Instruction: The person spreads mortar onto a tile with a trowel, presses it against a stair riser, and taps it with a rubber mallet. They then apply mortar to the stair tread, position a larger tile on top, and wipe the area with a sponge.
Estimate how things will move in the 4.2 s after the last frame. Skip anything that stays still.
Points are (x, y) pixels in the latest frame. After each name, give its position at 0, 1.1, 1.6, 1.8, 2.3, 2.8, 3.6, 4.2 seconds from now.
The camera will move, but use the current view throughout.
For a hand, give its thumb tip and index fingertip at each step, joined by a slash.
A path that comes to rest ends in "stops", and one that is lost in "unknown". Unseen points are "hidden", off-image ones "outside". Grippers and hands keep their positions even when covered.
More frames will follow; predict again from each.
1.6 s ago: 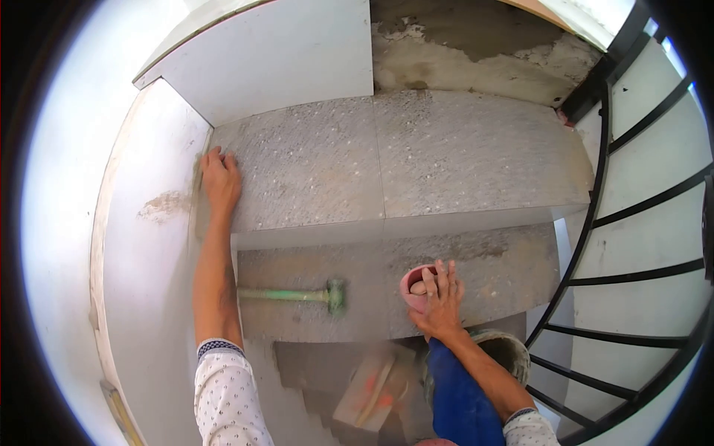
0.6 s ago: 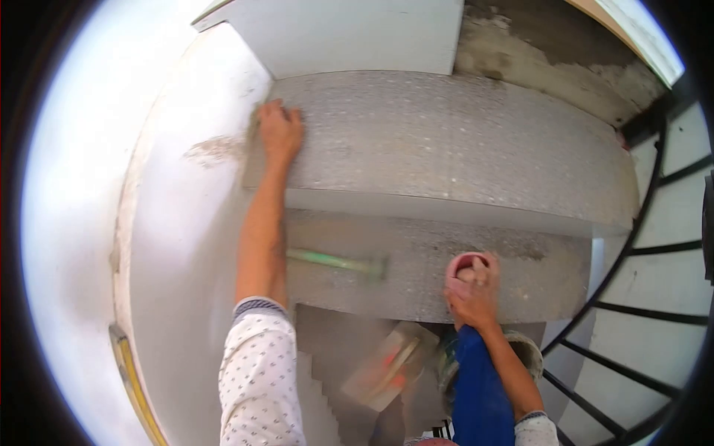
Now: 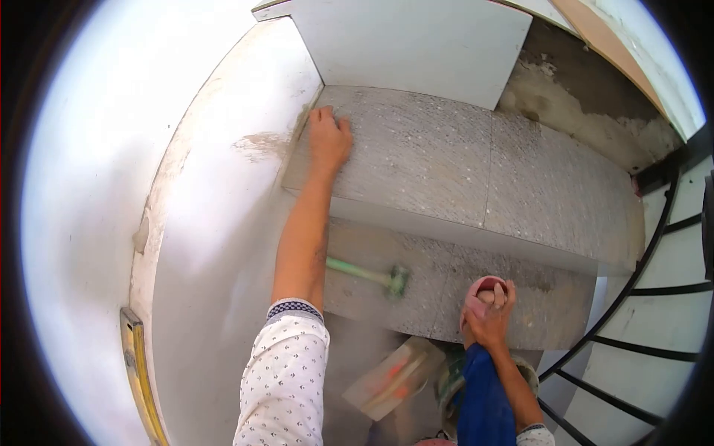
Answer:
left hand: (345, 119)/(331, 109) (339, 117)/(326, 110) (340, 117)/(328, 110) (341, 118)/(329, 111) (342, 115)/(334, 112) (338, 117)/(330, 117) (332, 126)/(321, 124) (319, 133)/(317, 137)
right hand: (471, 308)/(487, 283) (460, 306)/(483, 273) (461, 306)/(484, 274) (464, 303)/(490, 272) (480, 305)/(508, 274) (481, 302)/(508, 276) (460, 304)/(480, 273) (456, 301)/(475, 268)

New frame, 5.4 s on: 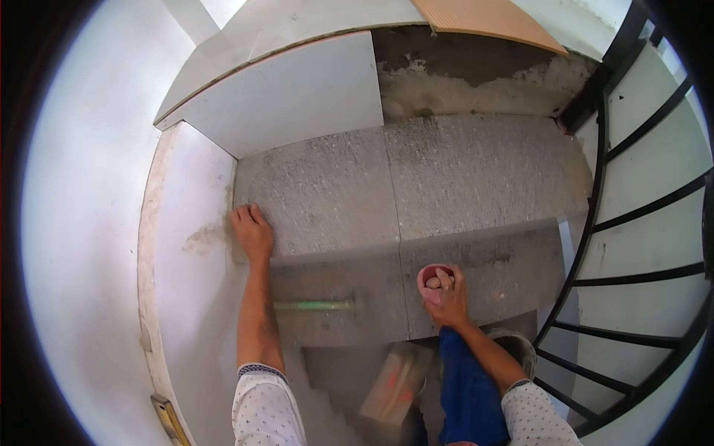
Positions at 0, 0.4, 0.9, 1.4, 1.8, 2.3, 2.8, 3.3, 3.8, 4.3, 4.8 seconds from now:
green rubber mallet: (315, 304) (315, 304) (315, 304) (315, 304) (315, 304) (324, 308) (294, 297) (217, 118) (200, 109) (201, 92) (198, 93)
left hand: (255, 207)/(251, 211) (254, 204)/(250, 209) (256, 206)/(251, 210) (253, 207)/(248, 210) (255, 222)/(250, 223) (322, 317)/(321, 302) (279, 327)/(272, 315) (204, 129)/(203, 118) (193, 119)/(197, 109) (194, 105)/(196, 94) (193, 100)/(196, 89)
right hand: (427, 300)/(433, 272) (434, 301)/(441, 278) (437, 304)/(455, 280) (433, 305)/(451, 280) (428, 300)/(441, 276) (412, 304)/(410, 274) (334, 45)/(338, 26) (325, 42)/(329, 77) (320, 41)/(324, 72) (321, 40)/(321, 71) (320, 40)/(319, 69)

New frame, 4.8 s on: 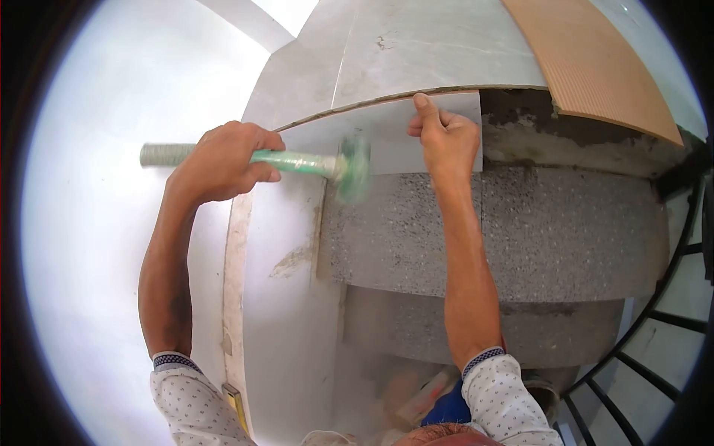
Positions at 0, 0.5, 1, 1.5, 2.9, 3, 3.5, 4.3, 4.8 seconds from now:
green rubber mallet: (277, 161) (277, 140) (285, 142) (189, 195) (277, 149) (277, 140) (319, 148) (321, 120) (292, 253)
left hand: (272, 175)/(273, 156) (266, 162)/(269, 143) (271, 152)/(273, 134) (189, 204)/(189, 189) (261, 158)/(264, 139) (261, 155)/(263, 138) (303, 160)/(307, 139) (304, 141)/(310, 117) (287, 273)/(283, 251)
right hand: (417, 96)/(416, 127) (418, 94)/(417, 130) (417, 95)/(414, 132) (403, 97)/(401, 126) (405, 95)/(395, 129) (406, 97)/(395, 131) (470, 88)/(443, 129) (465, 88)/(441, 126) (464, 133)/(442, 149)

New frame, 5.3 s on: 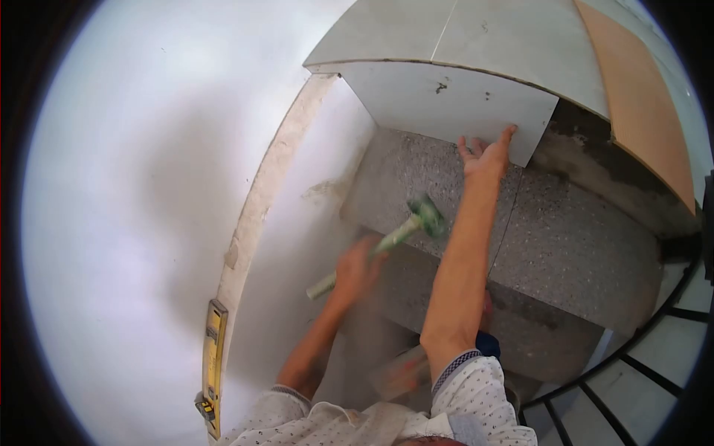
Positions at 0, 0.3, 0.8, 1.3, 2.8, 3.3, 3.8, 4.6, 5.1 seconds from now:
green rubber mallet: (385, 243) (401, 219) (409, 211) (399, 210) hidden hidden (394, 215) stops
flat trowel with orange handle: (402, 374) (402, 374) (402, 374) (402, 374) (402, 367) (349, 318) (358, 303) stops
left hand: (384, 255)/(378, 241) (400, 229)/(396, 215) (402, 222)/(399, 207) (400, 219)/(394, 204) (402, 378)/(400, 368) (356, 330)/(351, 325) (362, 312)/(356, 307) (421, 359)/(424, 353) (416, 371)/(414, 357)
right hand: (515, 128)/(498, 139) (510, 153)/(495, 149) (501, 152)/(499, 157) (476, 157)/(465, 158) (505, 251)/(535, 246) (516, 247)/(535, 244) (514, 250)/(532, 245) (503, 248)/(524, 244) (506, 251)/(532, 244)

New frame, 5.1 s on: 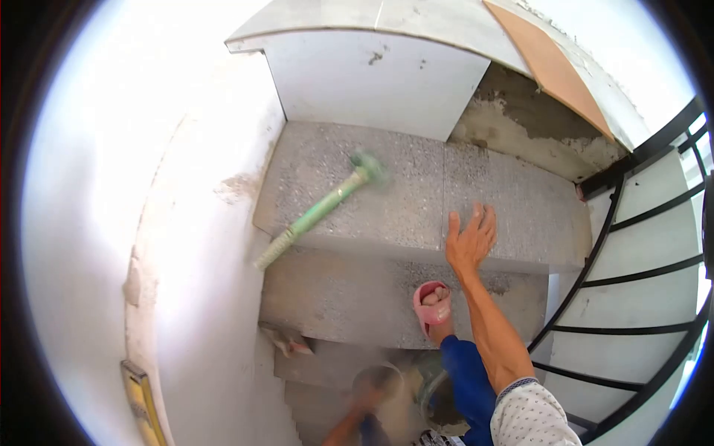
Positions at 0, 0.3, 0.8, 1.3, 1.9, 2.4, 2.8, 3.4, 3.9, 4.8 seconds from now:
blue-green sponge: hidden hidden hidden (254, 39) (457, 48) (330, 75) (495, 77) (306, 82) (289, 73) (496, 66)
left hand: (385, 387)/(374, 374) (388, 381)/(377, 371) (343, 338)/(331, 314) (252, 37)/(232, 45) (475, 58)/(461, 54) (341, 72)/(321, 69) (494, 83)/(482, 65) (304, 79)/(282, 75) (291, 68)/(260, 72) (503, 85)/(488, 64)
right hand: (454, 216)/(477, 203) (469, 207)/(491, 200) (472, 206)/(490, 202) (471, 206)/(489, 201) (468, 203)/(486, 202) stops

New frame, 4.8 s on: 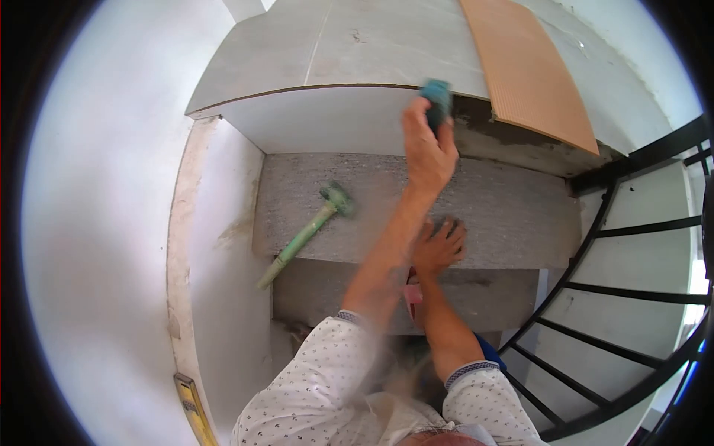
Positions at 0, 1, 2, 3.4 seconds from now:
blue-green sponge: (436, 103) (278, 158) (381, 65) hidden
left hand: (444, 124)/(426, 103) (278, 156)/(269, 159) (368, 70)/(347, 69) (383, 358)/(379, 352)

